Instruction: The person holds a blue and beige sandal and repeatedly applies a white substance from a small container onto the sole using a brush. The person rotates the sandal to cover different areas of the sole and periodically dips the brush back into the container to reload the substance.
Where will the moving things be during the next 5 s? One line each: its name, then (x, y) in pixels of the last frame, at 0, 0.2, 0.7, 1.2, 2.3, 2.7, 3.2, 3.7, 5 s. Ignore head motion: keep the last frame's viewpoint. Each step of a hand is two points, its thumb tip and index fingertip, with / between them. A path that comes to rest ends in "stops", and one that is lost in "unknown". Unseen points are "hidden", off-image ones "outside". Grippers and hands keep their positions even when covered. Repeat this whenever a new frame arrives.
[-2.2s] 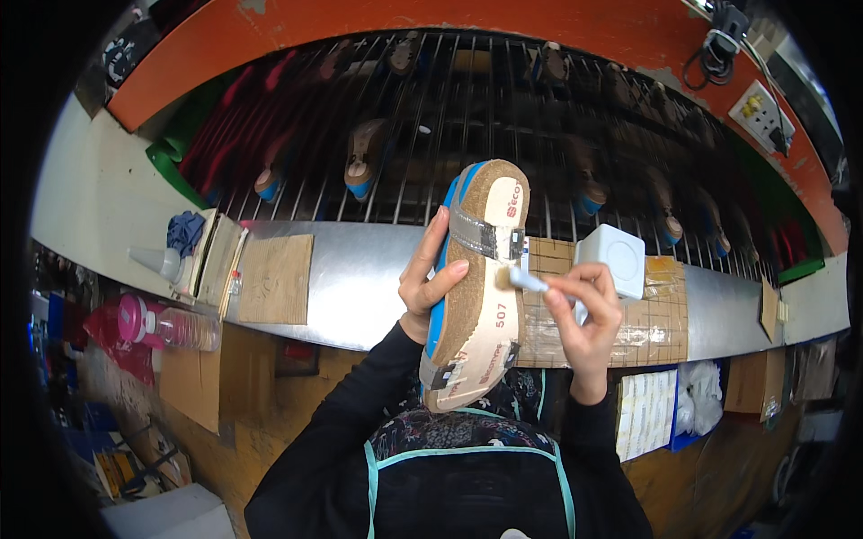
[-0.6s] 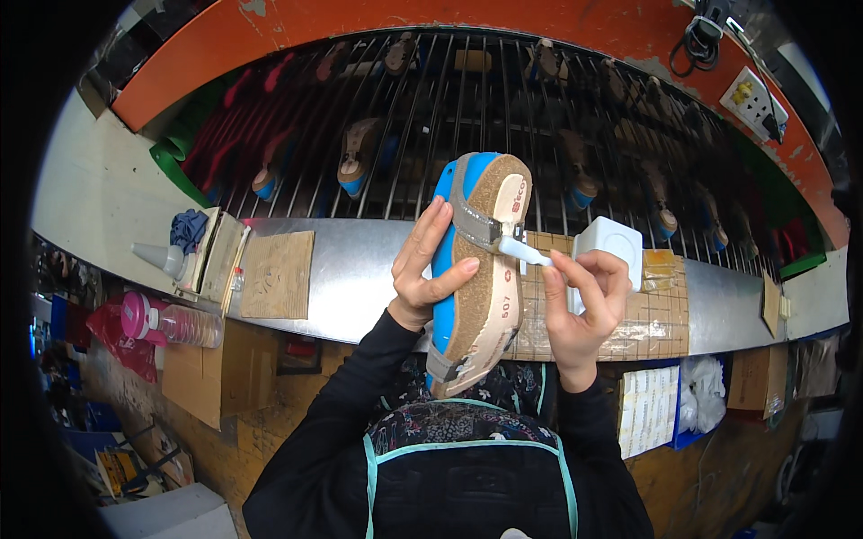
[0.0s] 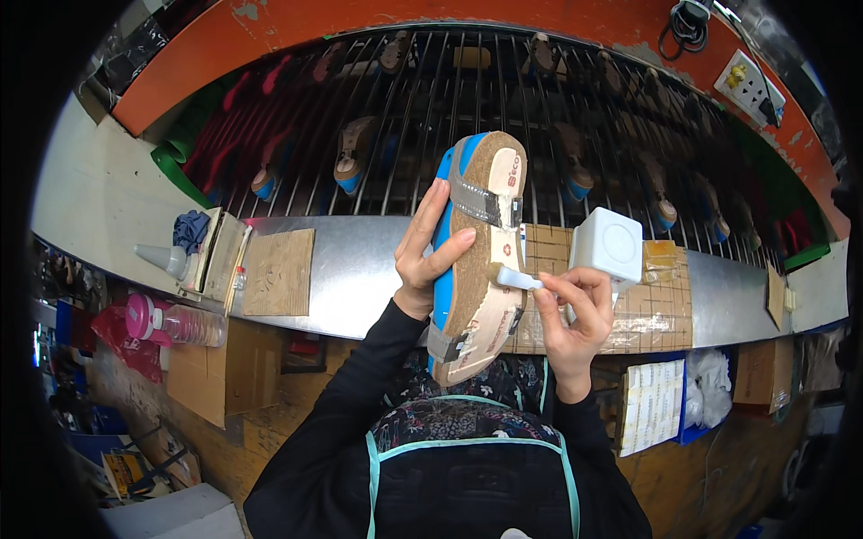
blue and beige cork sandal: (477, 259) (481, 254) (484, 240) (480, 235) (476, 256) (476, 240) (461, 236) (481, 235) (495, 256)
pale blue glue brush: (523, 280) (520, 290) (515, 306) (510, 301) (528, 305) (538, 297) (536, 292) (532, 321) (524, 345)
left hand: (487, 252)/(474, 233) (491, 247)/(476, 223) (493, 229)/(480, 201) (485, 223)/(472, 193) (482, 245)/(475, 214) (478, 226)/(469, 194) (471, 225)/(458, 194) (487, 222)/(461, 181) (518, 251)/(494, 195)
right hand: (532, 293)/(540, 277) (528, 302)/(539, 286) (526, 314)/(536, 300) (531, 304)/(536, 290) (537, 314)/(543, 300) (549, 311)/(553, 298) (542, 311)/(551, 297) (535, 331)/(551, 316) (538, 351)/(545, 340)

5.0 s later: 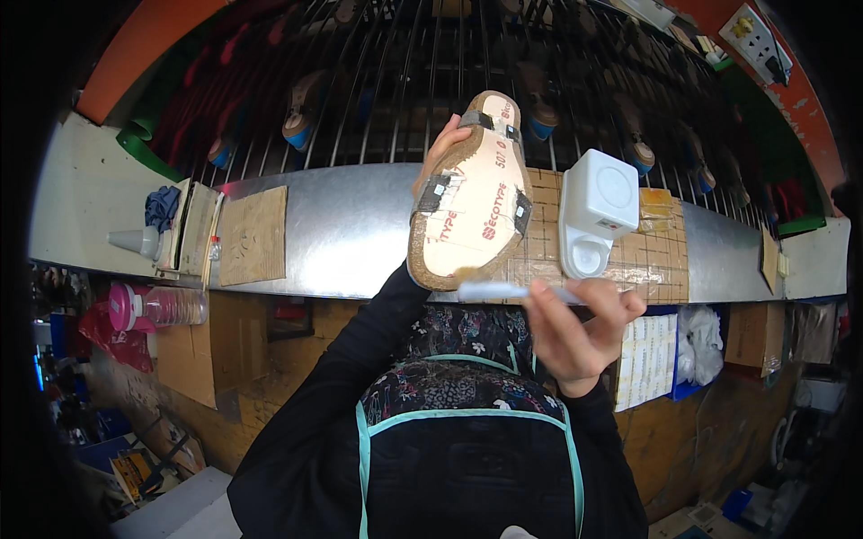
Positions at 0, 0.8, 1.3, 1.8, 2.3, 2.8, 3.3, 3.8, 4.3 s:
blue and beige cork sandal: (472, 195) (469, 209) (468, 191) (377, 172) (386, 253) (437, 250) (482, 243) (467, 242) (475, 239)
pale blue glue brush: (507, 291) (528, 294) (502, 271) (598, 263) (595, 267) (588, 268) (510, 230) (497, 201) (511, 194)
left hand: (497, 189)/(469, 130) (495, 208)/(481, 143) (480, 175)/(458, 129) (428, 200)/(383, 136) (328, 216)/(425, 195) (395, 210)/(440, 211) (457, 236)/(478, 221) (444, 237)/(464, 221) (452, 210)/(481, 208)
right hand: (523, 297)/(531, 284) (536, 289)/(554, 276) (522, 280)/(531, 258) (597, 281)/(604, 276) (606, 277)/(609, 276) (597, 273)/(596, 275) (524, 245)/(531, 226) (515, 215)/(519, 197) (531, 210)/(536, 191)

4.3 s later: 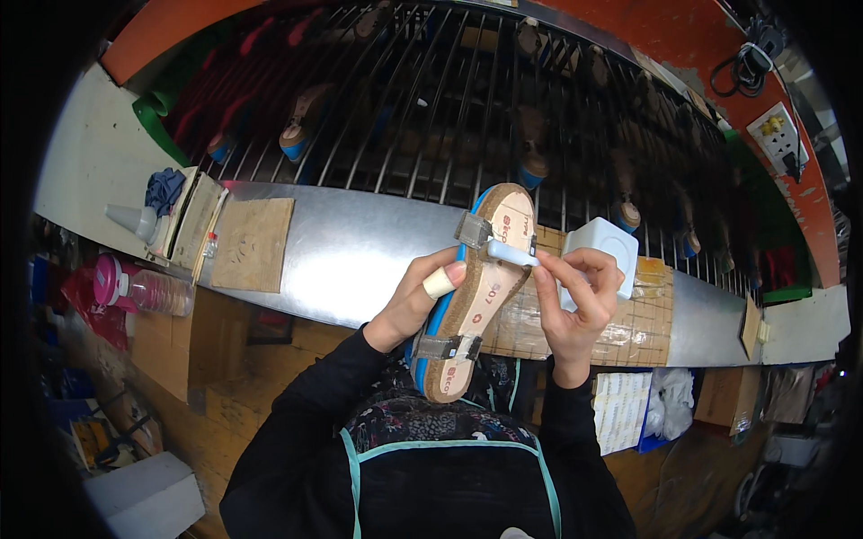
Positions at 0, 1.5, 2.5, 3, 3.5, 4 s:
blue and beige cork sandal: (475, 292) (461, 249) (407, 289) (440, 276) (464, 281) (473, 287)
pale blue glue brush: (516, 255) (483, 317) (461, 365) (461, 393) (459, 371) (460, 369)
left hand: (459, 264)/(484, 261) (429, 193)/(470, 204) (357, 245)/(410, 233) (399, 211)/(452, 208) (438, 214)/(488, 220) (445, 218)/(499, 230)
right hand: (532, 273)/(541, 256) (502, 318)/(507, 305) (470, 381)/(477, 371) (475, 386)/(481, 379) (481, 372)/(481, 365) (478, 371)/(480, 362)

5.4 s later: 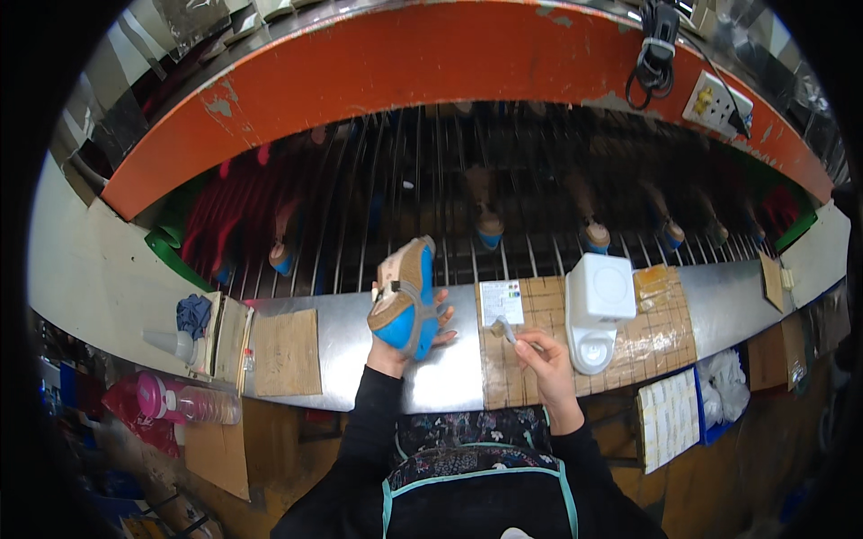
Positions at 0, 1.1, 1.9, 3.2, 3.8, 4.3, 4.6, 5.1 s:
blue and beige cork sandal: (405, 299) (356, 235) stops
blue and beige cork sandal: (485, 210) (484, 258) (492, 383) (503, 359) (496, 355) (490, 358) (491, 363) (489, 354)
pale blue glue brush: (508, 333) (539, 229) (586, 348) (591, 337) (525, 287) (530, 297) (534, 311) (542, 307)
left hand: (372, 283)/(425, 280) (442, 295)/(451, 274) (487, 424)/(508, 366) (505, 354)/(483, 320) (496, 351)/(482, 331) (503, 353)/(486, 335) (500, 361)/(482, 335) (500, 351)/(478, 324)
right hand: (514, 344)/(508, 338) (505, 270)/(532, 258) (569, 377)/(576, 373) (602, 355)/(609, 345) (542, 309)/(546, 291) (550, 310)/(553, 291) (553, 324)/(554, 306) (561, 324)/(563, 308)

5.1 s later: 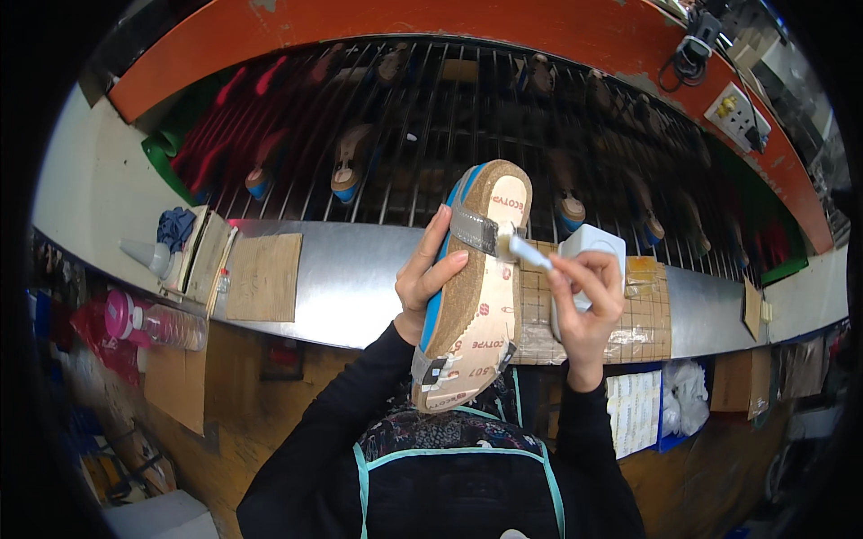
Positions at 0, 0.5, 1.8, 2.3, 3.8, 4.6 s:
blue and beige cork sandal: (473, 286) (470, 284) (488, 257) (488, 261) (477, 266) (474, 261)
pale blue glue brush: (531, 253) (518, 262) (521, 303) (527, 294) (520, 317) (523, 332)
left hand: (482, 290)/(467, 254) (482, 282)/(466, 258) (498, 250)/(481, 218) (496, 257)/(481, 230) (482, 255)/(477, 222) (480, 252)/(474, 215)
right hand: (548, 274)/(552, 258) (535, 285)/(541, 265) (536, 312)/(545, 296) (542, 310)/(551, 293) (533, 328)/(535, 314) (532, 341)/(536, 327)

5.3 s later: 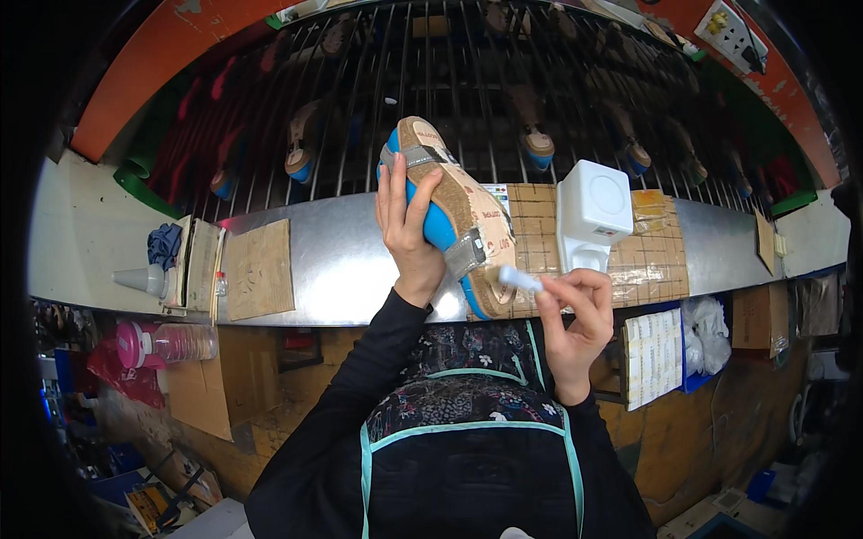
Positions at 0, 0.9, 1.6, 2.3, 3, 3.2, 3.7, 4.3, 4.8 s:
blue and beige cork sandal: (456, 217) (473, 210) (472, 236) (474, 260) (388, 272) (388, 263) (497, 257) (478, 265) (482, 269)
pale blue glue brush: (523, 280) (508, 318) (525, 295) (523, 324) (592, 277) (596, 284) (544, 252) (509, 211) (520, 236)
left hand: (450, 203)/(440, 170) (484, 197)/(448, 150) (484, 218)/(480, 167) (476, 241)/(492, 198) (320, 249)/(415, 214) (335, 232)/(410, 216) (464, 235)/(495, 221) (460, 263)/(473, 233) (456, 242)/(487, 229)
right hand: (530, 296)/(541, 278) (530, 314)/(537, 303) (540, 310)/(546, 298) (538, 320)/(549, 308) (610, 287)/(612, 285) (610, 292)/(609, 291) (562, 268)/(570, 251) (528, 235)/(531, 216) (537, 247)/(541, 227)

